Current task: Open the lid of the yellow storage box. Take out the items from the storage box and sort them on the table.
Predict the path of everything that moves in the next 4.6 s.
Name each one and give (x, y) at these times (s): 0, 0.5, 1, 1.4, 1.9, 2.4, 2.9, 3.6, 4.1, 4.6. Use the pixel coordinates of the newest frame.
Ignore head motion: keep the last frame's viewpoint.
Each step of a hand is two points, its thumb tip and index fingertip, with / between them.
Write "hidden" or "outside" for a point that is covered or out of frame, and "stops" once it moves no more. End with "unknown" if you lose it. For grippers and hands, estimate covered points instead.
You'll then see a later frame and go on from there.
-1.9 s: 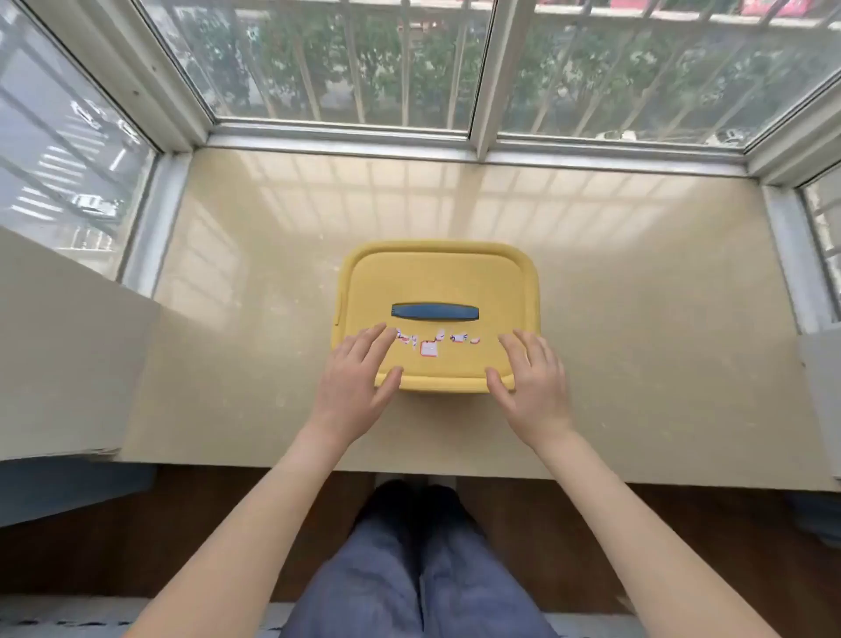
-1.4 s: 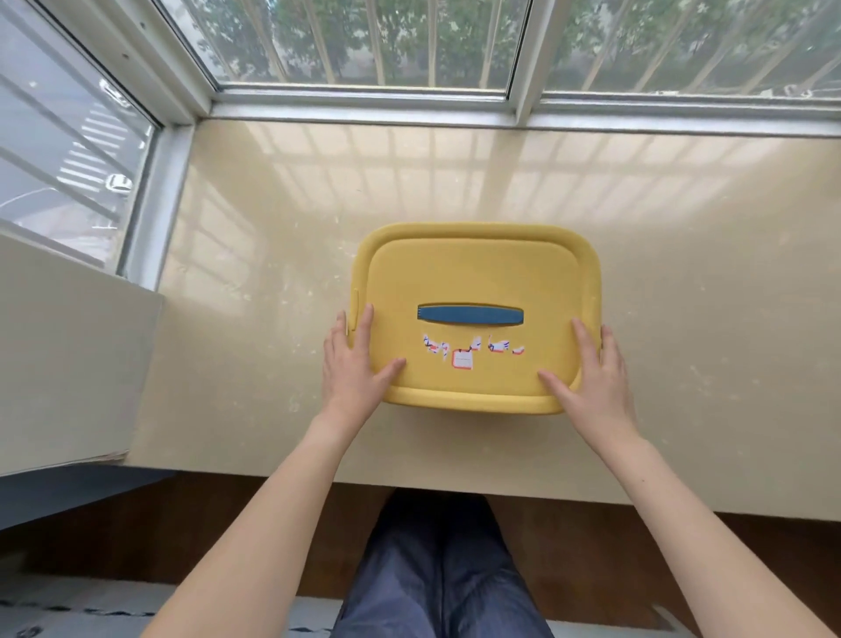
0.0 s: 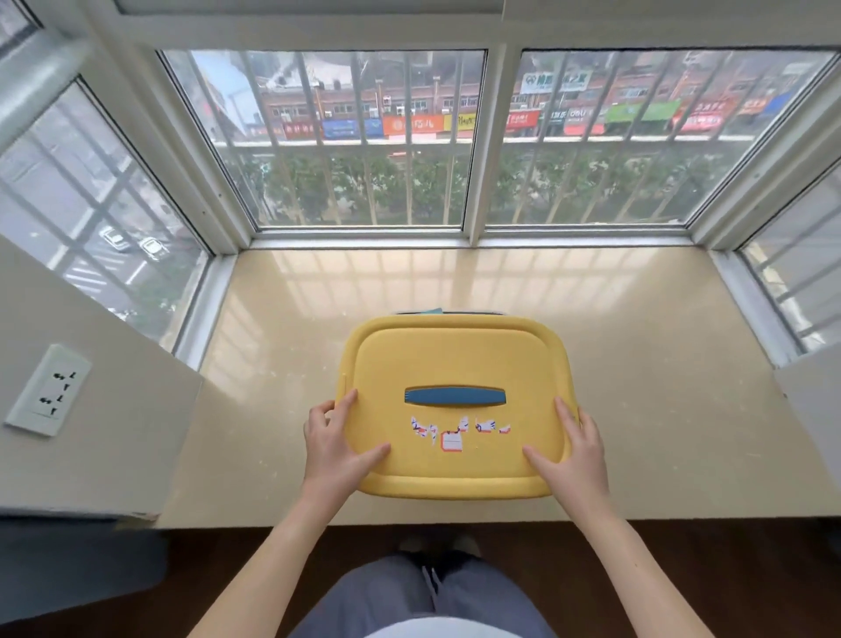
yellow lid with blue handle: (455, 403) (519, 373) (629, 317) (607, 251) (558, 273) (555, 285) stops
left hand: (388, 442)/(352, 389) (451, 408)/(420, 354) (574, 350)/(534, 306) (562, 274)/(531, 239) (527, 294)/(503, 266) (529, 307)/(503, 282) (545, 257)/(537, 253) (637, 378)/(617, 345) (581, 419)/(551, 390) (422, 417)/(406, 396)
right hand: (525, 447)/(558, 398) (588, 421)/(627, 377) (697, 356)/(721, 315) (658, 282)/(680, 253) (597, 295)/(611, 277) (593, 308)/(607, 289) (620, 261)/(620, 249) (683, 362)/(666, 336) (638, 396)/(620, 365) (531, 402)/(531, 377)

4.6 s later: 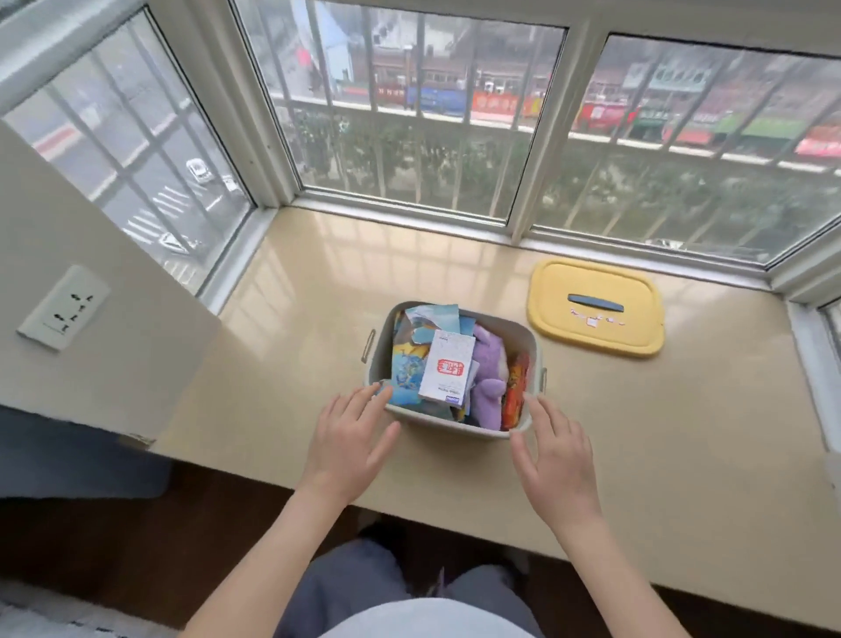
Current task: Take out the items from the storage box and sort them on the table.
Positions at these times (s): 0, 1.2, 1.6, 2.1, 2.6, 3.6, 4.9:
blue dinosaur pouch: (415, 350) (415, 350) (426, 356) (422, 343) (292, 329) (273, 384) (273, 370)
white and blue box with red label: (448, 367) (463, 371) (470, 373) (482, 359) (402, 338) (337, 394) (331, 389)
left hand: (394, 420)/(388, 392) (396, 368)/(395, 342) (409, 368)/(406, 336) (398, 350)/(403, 317) (272, 343)/(268, 306) (245, 388)/(248, 366) (208, 379)/(229, 355)
right hand: (515, 432)/(525, 404) (427, 379)/(468, 346) (436, 379)/(477, 348) (452, 364)/(487, 335) (370, 353)/(402, 313) (309, 401)/(336, 375) (280, 399)/(308, 371)

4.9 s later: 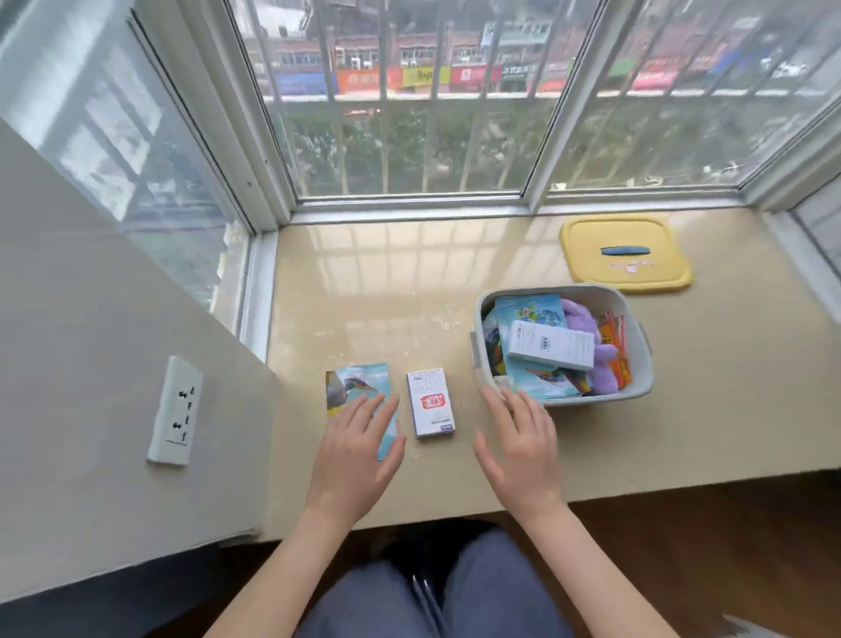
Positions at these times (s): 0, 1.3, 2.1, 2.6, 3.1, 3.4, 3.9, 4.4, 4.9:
bunch of blue dinosaur pouches: (534, 345) (534, 345) (539, 341) (499, 326) (348, 410) (336, 417) (360, 407) stops
long white box with barcode: (552, 346) (554, 333) (560, 340) (549, 316) (456, 371) (435, 391) (433, 390) (428, 393) (421, 382)
left hand: (399, 434)/(393, 401) (518, 355)/(501, 327) (535, 362)/(526, 332) (499, 358)/(487, 317) (345, 438)/(326, 398) (326, 445)/(315, 404) (343, 427)/(340, 395) (346, 435)/(332, 404) (342, 415)/(330, 391)
right hand: (481, 429)/(491, 391) (571, 345)/(579, 316) (578, 355)/(583, 322) (569, 342)/(576, 298) (459, 409)/(468, 360) (421, 420)/(441, 381) (419, 410)/(441, 378) (414, 416)/(434, 383) (404, 407)/(427, 373)

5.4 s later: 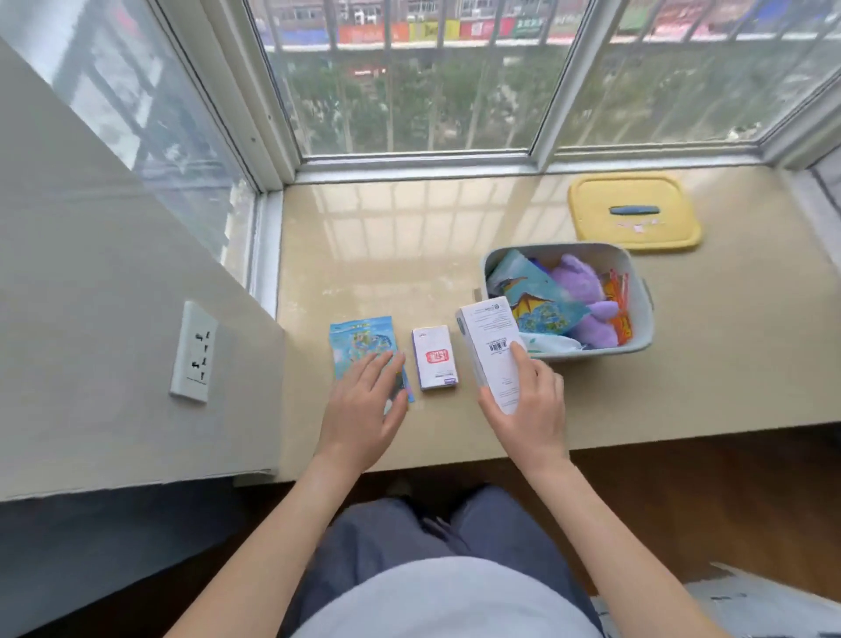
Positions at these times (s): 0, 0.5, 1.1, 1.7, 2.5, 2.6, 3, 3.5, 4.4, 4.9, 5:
long white box with barcode: (495, 354) (718, 348) (687, 330) (673, 336) stops
blue dinosaur pouch: (532, 297) (532, 297) (532, 297) (532, 297) (532, 297) (532, 297) (522, 292) (581, 264) (619, 263) (618, 264) (620, 274)
white and blue box with printed text: (539, 276) (539, 276) (539, 276) (539, 276) (539, 276) (539, 276) (539, 276) (539, 276) (535, 278) (556, 277) (558, 276)
left hand: (402, 389)/(398, 359) (601, 357)/(588, 334) (619, 331)/(608, 313) (614, 325)/(608, 306) (510, 313)/(494, 290) (502, 317)/(489, 293) (495, 331)/(485, 302) (507, 318)/(499, 289) (548, 289)/(526, 278) (554, 287)/(537, 262) (553, 287)/(535, 262)
right hand: (485, 386)/(515, 346) (702, 381)/(741, 347) (677, 346)/(699, 325) (669, 342)/(688, 326) (561, 302)/(562, 270) (556, 301)/(555, 267) (554, 303)/(536, 277) (621, 280)/(607, 268) (648, 280)/(641, 266) (650, 282)/(642, 267) (652, 288)/(641, 273)

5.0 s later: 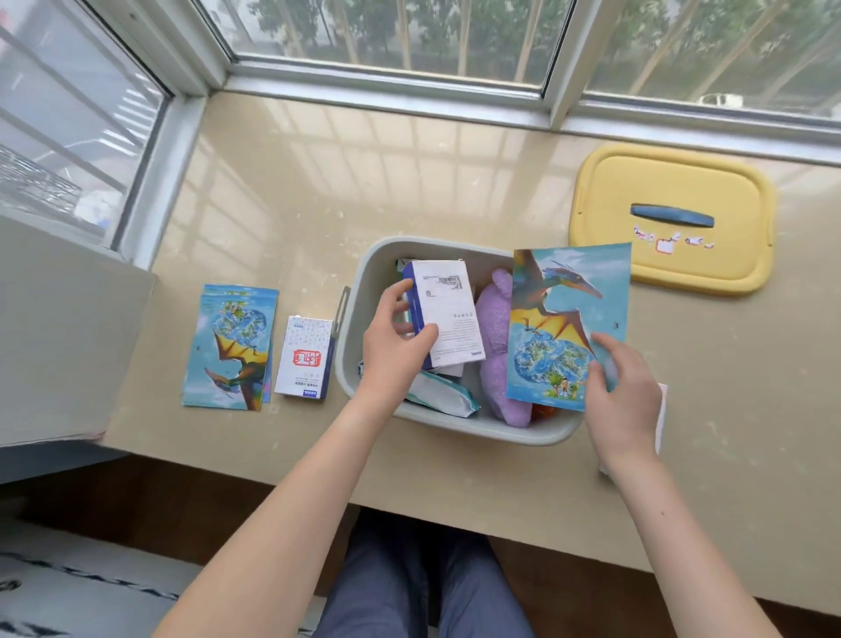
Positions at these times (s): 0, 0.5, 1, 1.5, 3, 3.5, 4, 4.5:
blue dinosaur pouch: (568, 326) (554, 340) (380, 353) (225, 360) (226, 346) stops
white and blue box with printed text: (444, 313) (356, 367) (141, 389) (66, 384) (173, 360) (288, 355) (295, 354) (296, 354)
left hand: (429, 328)/(416, 284) (326, 391)/(311, 336) (104, 412)/(87, 360) (30, 405)/(27, 366) (140, 371)/(155, 334) (267, 362)/(270, 332) (272, 362)/(278, 334) (278, 361)/(277, 339)
right hand: (598, 367)/(593, 338) (600, 392)/(591, 349) (404, 402)/(393, 361) (230, 394)/(222, 364) (277, 371)/(297, 343) (370, 369)/(392, 345) (353, 377)/(371, 355) (352, 376)/(371, 355)

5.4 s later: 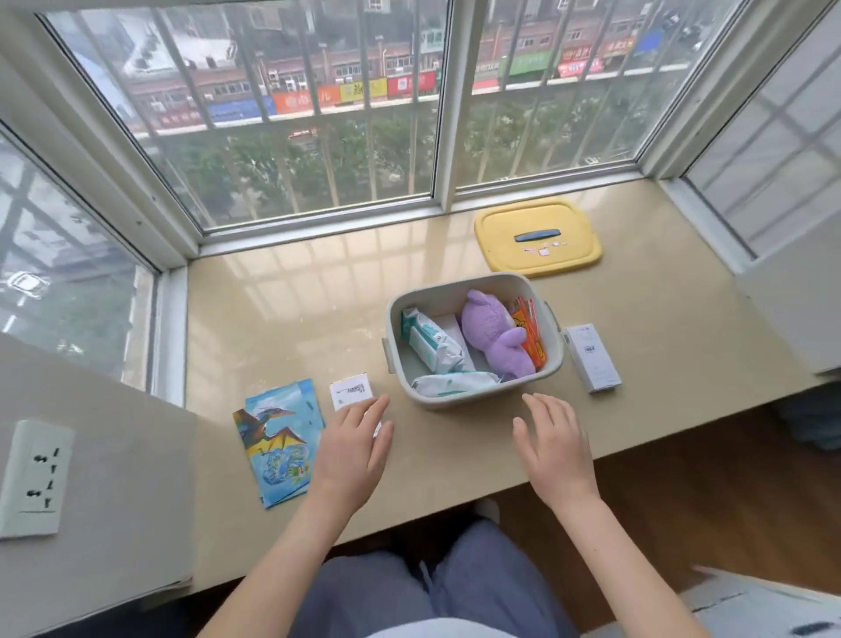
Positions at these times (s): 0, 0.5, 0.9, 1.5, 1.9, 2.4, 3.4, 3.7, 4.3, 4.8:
white and teal wet wipes pack: (432, 341) (432, 341) (432, 341) (430, 334) (432, 337) (444, 316) (655, 321) (667, 316) (657, 319) (643, 326)
purple plush cat: (495, 333) (495, 333) (495, 333) (493, 333) (489, 329) (509, 311) (743, 331) (731, 322) (712, 315) (716, 313)
left hand: (388, 421)/(386, 400) (472, 366)/(454, 350) (460, 341)/(437, 320) (460, 337)/(427, 318) (448, 346)/(425, 322) (450, 331)/(430, 298) (668, 336)/(636, 298) (675, 328)/(654, 296) (664, 331)/(648, 307) (643, 346)/(644, 328)
right hand: (520, 421)/(527, 406) (575, 352)/(571, 336) (536, 329)/(532, 312) (489, 345)/(496, 302) (492, 346)/(492, 304) (514, 325)/(521, 285) (744, 336)/(760, 297) (736, 326)/(742, 296) (716, 320)/(727, 295) (728, 318)/(735, 297)

